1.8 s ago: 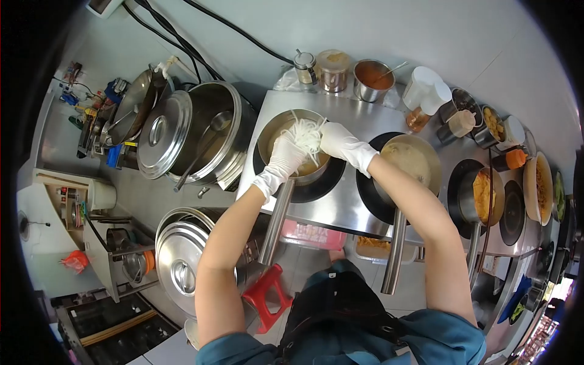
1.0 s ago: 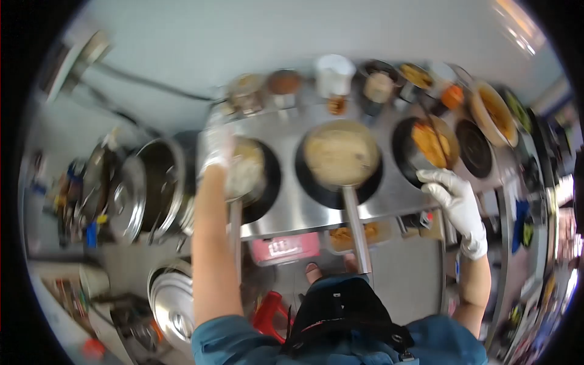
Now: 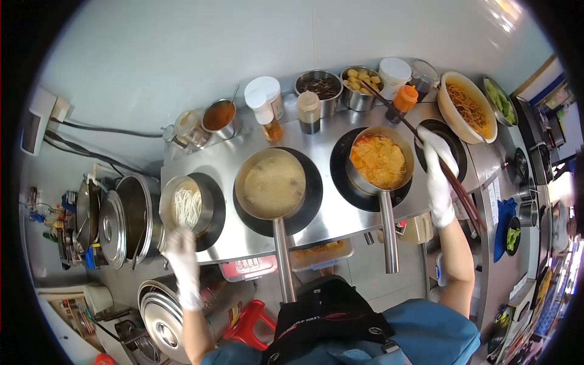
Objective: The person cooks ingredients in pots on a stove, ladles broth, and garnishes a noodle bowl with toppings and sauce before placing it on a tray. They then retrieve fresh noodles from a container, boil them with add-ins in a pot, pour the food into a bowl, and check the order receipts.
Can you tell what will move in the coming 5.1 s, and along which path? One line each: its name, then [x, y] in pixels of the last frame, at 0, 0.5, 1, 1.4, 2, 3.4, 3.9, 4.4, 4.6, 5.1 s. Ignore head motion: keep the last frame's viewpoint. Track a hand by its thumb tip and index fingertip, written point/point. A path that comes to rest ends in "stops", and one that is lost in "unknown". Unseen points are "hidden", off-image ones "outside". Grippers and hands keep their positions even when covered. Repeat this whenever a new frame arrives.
long brown chopsticks: [431, 153] [395, 88] [397, 143] [241, 200] [384, 82] [201, 183] [280, 164] [329, 296] [363, 232] [449, 144]
metal slotted spoon: hidden hidden hidden hidden hidden hidden hidden [494, 135] [494, 135] [476, 110]
yellow fried tofu puff: hidden [361, 79] [254, 94] [189, 204] stops
left hand: [189, 233]/[187, 228] [231, 272]/[232, 269] [222, 286]/[221, 282] [215, 291]/[217, 288] [238, 275]/[240, 273] [225, 310]/[224, 306] [196, 283]/[182, 278] [314, 267]/[352, 249] [369, 199]/[383, 194] [468, 128]/[467, 134]
right hand: [425, 149]/[424, 135] [380, 82]/[377, 78] [337, 129]/[328, 124] [212, 215]/[206, 208] [358, 82]/[356, 83] [177, 209]/[177, 209] [237, 188]/[232, 186] [343, 302]/[329, 297] [477, 177]/[477, 162] [480, 124]/[480, 121]

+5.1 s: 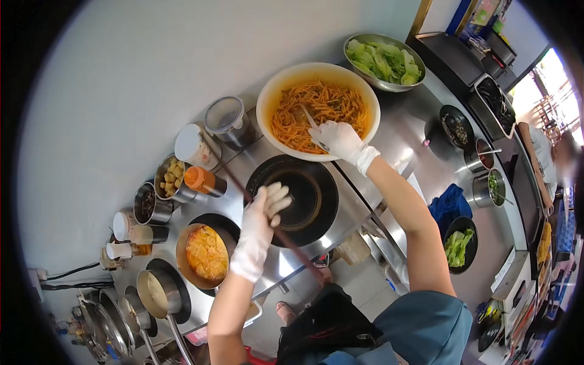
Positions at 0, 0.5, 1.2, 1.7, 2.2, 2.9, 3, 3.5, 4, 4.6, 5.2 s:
long brown chopsticks: [260, 212] [274, 165] [273, 168] [217, 211] outside outside outside outside [197, 352] [163, 333] [144, 330]
metal slotted spoon: [309, 119] [305, 132] [317, 109] [324, 101] [186, 178] [127, 323] [127, 320] [141, 224] [316, 139] [322, 147] [322, 147]
scoop of orange bamboo shoot strips: hidden hidden [295, 111] [297, 104] [170, 202] [127, 307] [133, 308] stops
left hand: [261, 187]/[277, 186] [278, 148]/[284, 149] [277, 150]/[284, 153] [221, 194]/[234, 184] outside/[128, 347] outside outside outside [147, 326]/[161, 311] [165, 342]/[167, 327] [193, 351]/[186, 344]
right hand: [321, 139]/[319, 134] [312, 141]/[312, 137] [343, 95]/[333, 100] [361, 84]/[352, 90] [139, 172]/[149, 178] [130, 332]/[127, 329] [134, 331]/[129, 331] [145, 297]/[140, 284] [312, 182]/[304, 162] [161, 333]/[154, 329] [144, 334]/[142, 329]

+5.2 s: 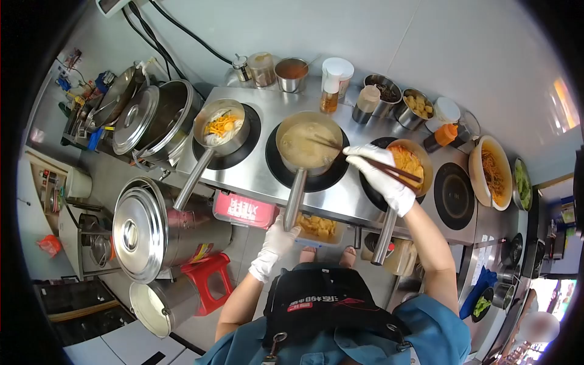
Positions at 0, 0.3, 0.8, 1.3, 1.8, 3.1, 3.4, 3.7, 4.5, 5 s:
long brown chopsticks: [365, 160] [355, 154] [386, 183] [450, 193] [469, 225] [485, 338] [487, 339] [487, 344] [474, 353] [482, 343]
long-handled steel saucepan: [406, 167] [406, 167] [406, 167] [405, 169] [408, 179] [488, 299] [493, 289] [497, 280] stops
clump of cooked noodles in orange soup: hidden hidden hidden hidden [445, 192] [499, 305] [499, 297] [501, 298] [481, 305] [480, 308]
left hand: [295, 226]/[285, 212] [295, 226]/[283, 213] [295, 221]/[274, 197] [402, 235]/[397, 237] [392, 255]/[389, 247] [461, 337]/[462, 331] [471, 325]/[472, 318] [478, 313]/[480, 307] [480, 304]/[483, 299] [479, 305]/[482, 298]
right hand: [352, 161]/[347, 154] [344, 152]/[342, 144] [378, 184]/[374, 174] [443, 187]/[441, 185] [463, 222]/[462, 219] [486, 345]/[487, 340] [488, 346]/[489, 341] [489, 350]/[490, 345] [475, 360]/[475, 356] [482, 338]/[486, 336]

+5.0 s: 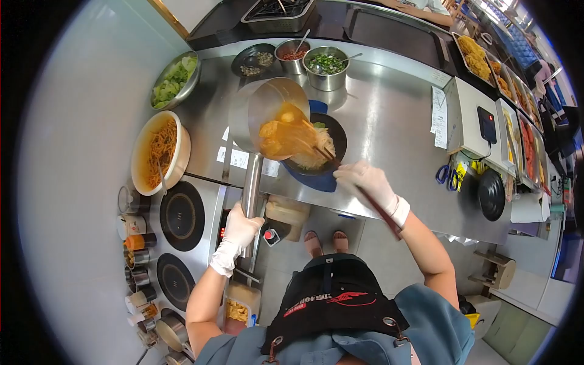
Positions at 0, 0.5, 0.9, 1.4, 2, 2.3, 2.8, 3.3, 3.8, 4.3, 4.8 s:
long brown chopsticks: [356, 185] [395, 165] [358, 139] [366, 131] [378, 135] [386, 138] [392, 145] [400, 151] [397, 164] [404, 166] [176, 269]
long-handled steel saucepan: [270, 119] [270, 116] [271, 113] [274, 111] [281, 107] [285, 107] [288, 103] [285, 103] [279, 100] [195, 175] [167, 296]
left hand: [261, 220]/[254, 210] [259, 214]/[249, 205] [262, 213]/[250, 203] [260, 211]/[249, 199] [257, 209]/[244, 193] [254, 207]/[240, 190] [255, 204]/[242, 186] [255, 203]/[242, 185] [254, 210]/[241, 198] [250, 286]/[244, 275] [208, 332]/[210, 327]
right hand: [344, 187]/[340, 177] [378, 162]/[375, 154] [348, 135]/[344, 133] [352, 131]/[349, 126] [363, 136]/[359, 131] [374, 135]/[370, 130] [384, 142]/[381, 139] [391, 146]/[387, 144] [387, 164]/[384, 160] [393, 156]/[385, 154] [170, 264]/[169, 270]

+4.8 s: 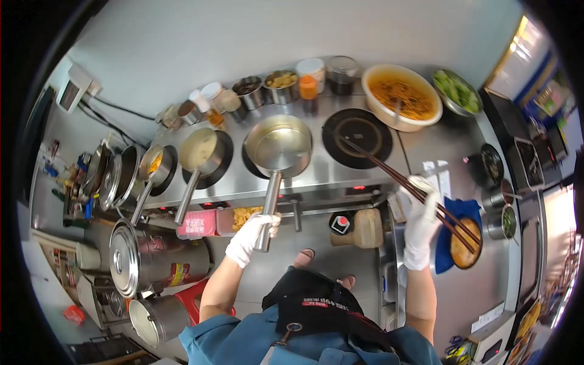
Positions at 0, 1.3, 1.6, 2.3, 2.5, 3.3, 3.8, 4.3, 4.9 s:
long brown chopsticks: [412, 190] [273, 146] stops
left hand: [277, 219]/[280, 217] [195, 208]/[191, 209] [193, 204]/[187, 204] [307, 339]/[313, 332] outside unknown
right hand: [431, 190]/[415, 184] [313, 168]/[305, 142] [331, 196]/[326, 169] outside outside unknown

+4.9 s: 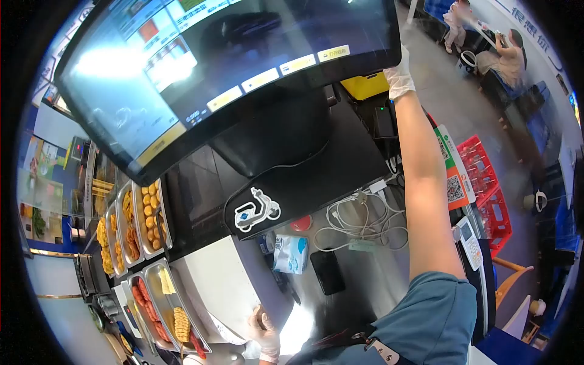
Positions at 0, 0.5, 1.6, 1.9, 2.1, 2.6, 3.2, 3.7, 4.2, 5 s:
white paper receipt: hidden hidden outside outside outside [135, 359] [138, 363] [137, 362] outside outside
left hand: [265, 314]/[260, 309] [261, 335]/[257, 328] outside outside outside [134, 359]/[134, 357] [136, 363]/[136, 361] stops
right hand: [378, 36]/[378, 27] [329, 227]/[317, 202] outside outside [134, 363]/[134, 362] [125, 347]/[124, 345] [128, 347]/[126, 344] [127, 348]/[125, 344] [127, 350]/[127, 348] [125, 353]/[124, 352]

